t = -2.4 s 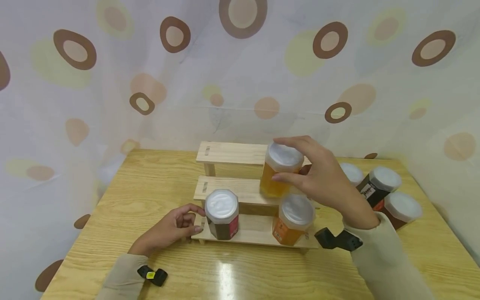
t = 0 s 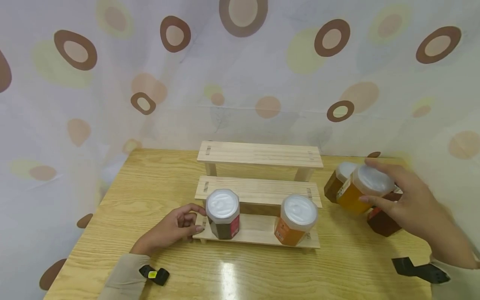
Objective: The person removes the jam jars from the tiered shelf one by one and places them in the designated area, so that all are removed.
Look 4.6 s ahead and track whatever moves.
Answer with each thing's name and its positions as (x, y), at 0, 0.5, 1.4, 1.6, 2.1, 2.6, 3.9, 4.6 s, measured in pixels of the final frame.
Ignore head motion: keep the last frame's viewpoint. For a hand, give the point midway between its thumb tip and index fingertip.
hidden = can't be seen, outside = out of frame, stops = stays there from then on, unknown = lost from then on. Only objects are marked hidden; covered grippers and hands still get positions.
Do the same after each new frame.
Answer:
yellow jam jar with white lid: (364, 190) (352, 202) (354, 208) (354, 209) (353, 208) (355, 204) stops
right hand: (364, 181) (353, 195) (355, 201) (355, 200) (356, 198) (351, 197) (294, 214) (297, 211)

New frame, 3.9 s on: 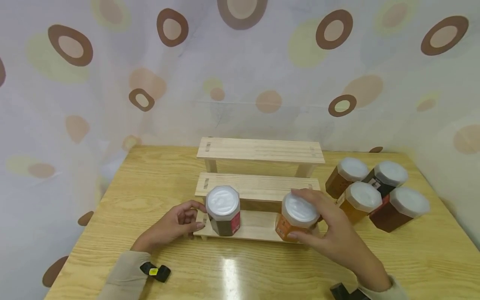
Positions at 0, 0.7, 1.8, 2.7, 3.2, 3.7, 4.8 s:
orange-labelled jam jar with white lid: (296, 217) (301, 217) (351, 221) (389, 230) (399, 234) (408, 241) (411, 243)
right hand: (295, 211) (298, 208) (349, 211) (387, 221) (397, 224) (406, 228) (401, 205)

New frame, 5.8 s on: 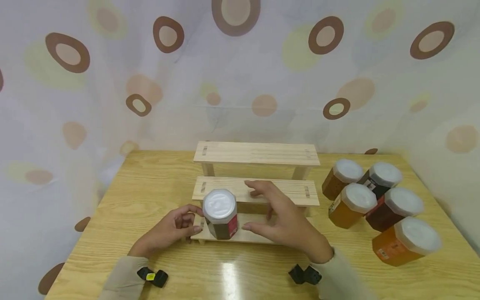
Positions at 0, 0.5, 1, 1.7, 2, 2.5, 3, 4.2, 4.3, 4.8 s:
dark jam jar with pink label: (221, 214) (221, 215) (220, 213) (233, 214) (248, 213) (274, 216) (297, 217) (355, 227) (358, 228) (361, 234)
right hand: (250, 203) (220, 207) (218, 208) (230, 208) (245, 207) (273, 209) (295, 209) (354, 216) (354, 217) (357, 221)

